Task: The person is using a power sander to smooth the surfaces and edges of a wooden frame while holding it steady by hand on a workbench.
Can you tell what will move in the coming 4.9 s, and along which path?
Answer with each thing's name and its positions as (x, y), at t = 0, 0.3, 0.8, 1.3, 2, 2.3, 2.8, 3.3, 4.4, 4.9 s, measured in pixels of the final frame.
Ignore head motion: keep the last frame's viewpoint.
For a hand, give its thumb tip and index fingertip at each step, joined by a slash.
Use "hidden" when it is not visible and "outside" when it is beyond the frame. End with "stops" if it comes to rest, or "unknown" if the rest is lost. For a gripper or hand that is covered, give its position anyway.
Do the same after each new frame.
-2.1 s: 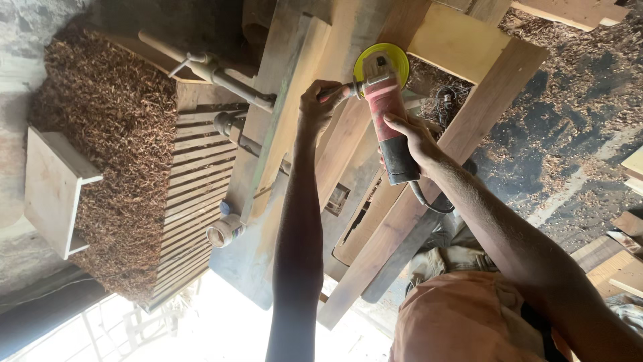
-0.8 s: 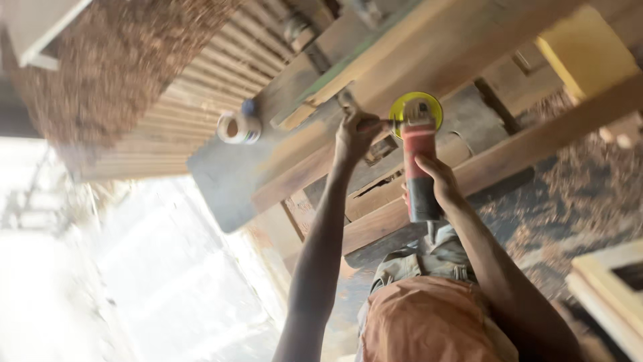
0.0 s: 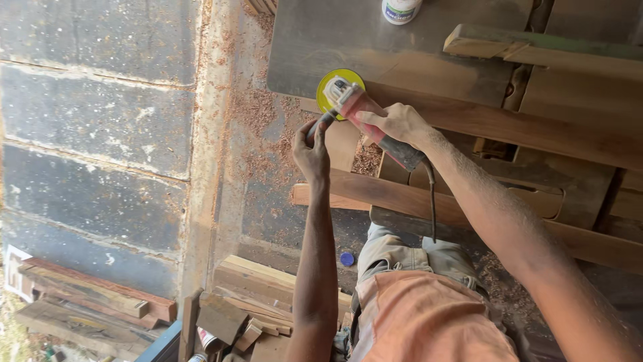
red angle sander with yellow disc: (368, 117) (381, 113) (423, 113) (457, 107) (533, 119) (571, 131) outside outside outside outside
left hand: (322, 125)/(315, 122) (338, 123)/(333, 119) (382, 112)/(375, 105) (414, 101)/(408, 94) (492, 104)/(482, 96) (529, 110)/(518, 101) (604, 124)/(591, 113) outside outside outside
right hand: (362, 118)/(375, 129) (379, 120)/(394, 130) (422, 117)/(433, 130) (454, 113)/(464, 135) (527, 127)/(530, 157) (563, 137)/(564, 170) (638, 159)/(617, 178) outside outside outside

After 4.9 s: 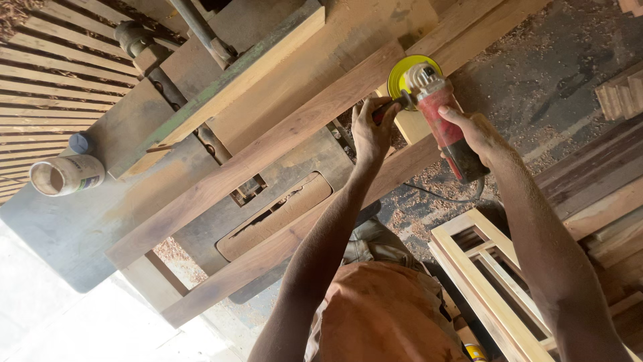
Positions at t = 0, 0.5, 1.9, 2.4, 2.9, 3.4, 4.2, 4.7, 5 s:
red angle sander with yellow disc: (440, 114) (455, 154) (569, 271) (491, 230) (276, 275) (219, 275) (246, 257) (221, 287) (216, 284)
long rectangular wooden frame: (309, 227) (309, 227) (338, 216) (261, 172) (232, 198) (259, 159) (261, 170) (266, 167) (261, 162)
left hand: (398, 106)/(388, 102) (417, 148)/(407, 142) (326, 246)/(319, 228) (247, 215)/(241, 182) (262, 186)/(246, 170) (285, 131)/(285, 146) (286, 145)/(278, 145) (300, 144)/(279, 144) (306, 141)/(282, 145)
right hand: (442, 107)/(441, 134) (460, 151)/(456, 171) (570, 269)/(570, 261) (479, 262)/(476, 248) (284, 296)/(278, 276) (236, 296)/(244, 279) (263, 279)/(275, 267) (232, 306)/(243, 288) (226, 304)/(240, 286)

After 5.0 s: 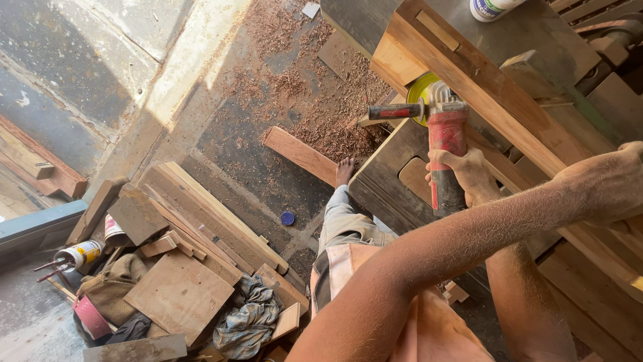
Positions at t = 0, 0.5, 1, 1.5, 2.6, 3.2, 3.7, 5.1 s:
red angle sander with yellow disc: (446, 134) (447, 133) (438, 130) (454, 138) (481, 154) (487, 155) (501, 156) (426, 60)
long rectangular wooden frame: (553, 149) (557, 150) (534, 142) (529, 126) (554, 98) (568, 78) (575, 62) (609, 25)
left hand: (633, 223)/(623, 194) (636, 224)/(630, 195) (622, 197)/(625, 185) (623, 189)/(640, 169) (601, 136)/(609, 123) (598, 100)/(610, 89) (596, 67)/(605, 60) (610, 60)/outside
right hand: (431, 154)/(433, 158) (432, 152)/(436, 152) (426, 152)/(430, 153) (437, 159)/(443, 161) (461, 163)/(461, 163) (469, 159)/(467, 161) (484, 160)/(478, 163) (404, 69)/(411, 73)

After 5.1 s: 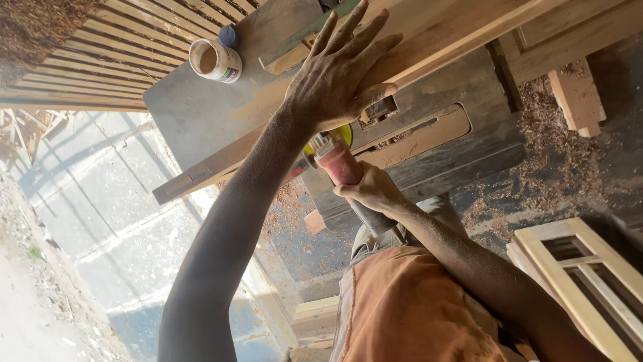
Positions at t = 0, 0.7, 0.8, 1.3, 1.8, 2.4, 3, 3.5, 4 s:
red angle sander with yellow disc: (343, 171) (422, 123) (438, 118) (455, 105) (380, 136) (444, 117) (527, 82) (452, 116) (513, 83)
long rectangular wooden frame: (372, 75) (416, 54) (422, 55) (424, 52) (409, 62) (434, 53) (439, 52) (447, 49) (447, 45)
left hand: (397, 85)/(397, 33) (403, 86)/(401, 37) (405, 83)/(403, 35) (409, 80)/(402, 35) (406, 86)/(403, 32) (407, 87)/(403, 38) (398, 93)/(394, 49) (407, 92)/(400, 46) (402, 89)/(392, 46)
right hand: (340, 193)/(347, 183) (407, 144)/(411, 143) (420, 138)/(424, 137) (438, 124)/(439, 124) (368, 162)/(373, 157) (426, 139)/(430, 138) (503, 95)/(501, 100) (436, 134)/(440, 135) (491, 100)/(490, 105)

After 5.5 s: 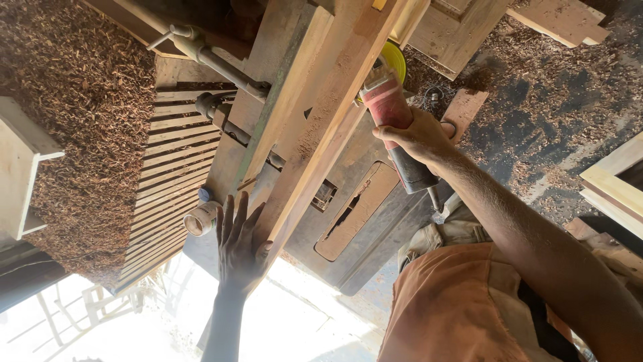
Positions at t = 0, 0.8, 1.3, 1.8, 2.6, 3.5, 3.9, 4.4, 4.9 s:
red angle sander with yellow disc: (390, 113) (382, 126) (387, 125) (365, 165) (358, 182) (435, 177) outside outside outside
long rectangular wooden frame: (306, 149) (304, 153) (302, 156) (300, 165) (303, 165) (313, 144) (333, 156) (378, 158) (327, 108)
left hand: (271, 240)/(259, 201) (270, 240)/(258, 203) (270, 242)/(260, 204) (273, 241)/(261, 199) (282, 219)/(274, 173) (295, 188)/(282, 158) (309, 221)/(302, 184) (321, 232)/(326, 208) (322, 155)/(289, 126)
right hand: (377, 134)/(387, 131) (372, 152)/(381, 144) (375, 154)/(383, 147) (357, 190)/(371, 182) (352, 208)/(364, 200) (432, 208)/(439, 201) (624, 161)/(635, 147) outside outside

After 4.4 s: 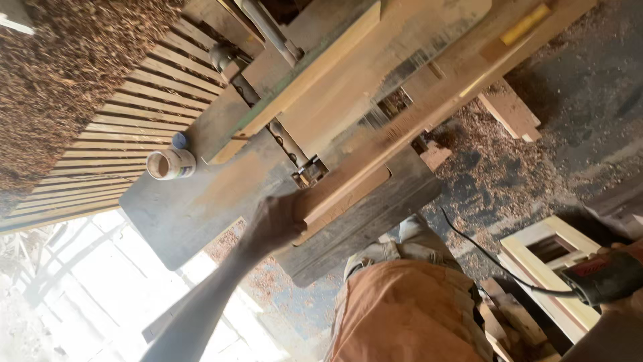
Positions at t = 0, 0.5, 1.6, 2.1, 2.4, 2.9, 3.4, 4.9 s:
red angle sander with yellow disc: (613, 274) (640, 277) (405, 213) (370, 299) (344, 268) (357, 292) (365, 288) (401, 278)
long rectangular wooden frame: (362, 171) (323, 119) (389, 119) stops
left hand: (301, 217)/(311, 197) (311, 156)/(289, 120) (372, 278)/(353, 273) (362, 334)/(358, 344) (330, 296)/(327, 305) (345, 322)/(344, 327) (355, 321)/(354, 327) (385, 303)/(380, 303)
right hand: (639, 256)/(619, 251) outside (423, 237)/(419, 221) (374, 302)/(384, 294) (344, 272)/(360, 264) (357, 295)/(373, 288) (366, 290)/(382, 283) (401, 277)/(418, 266)

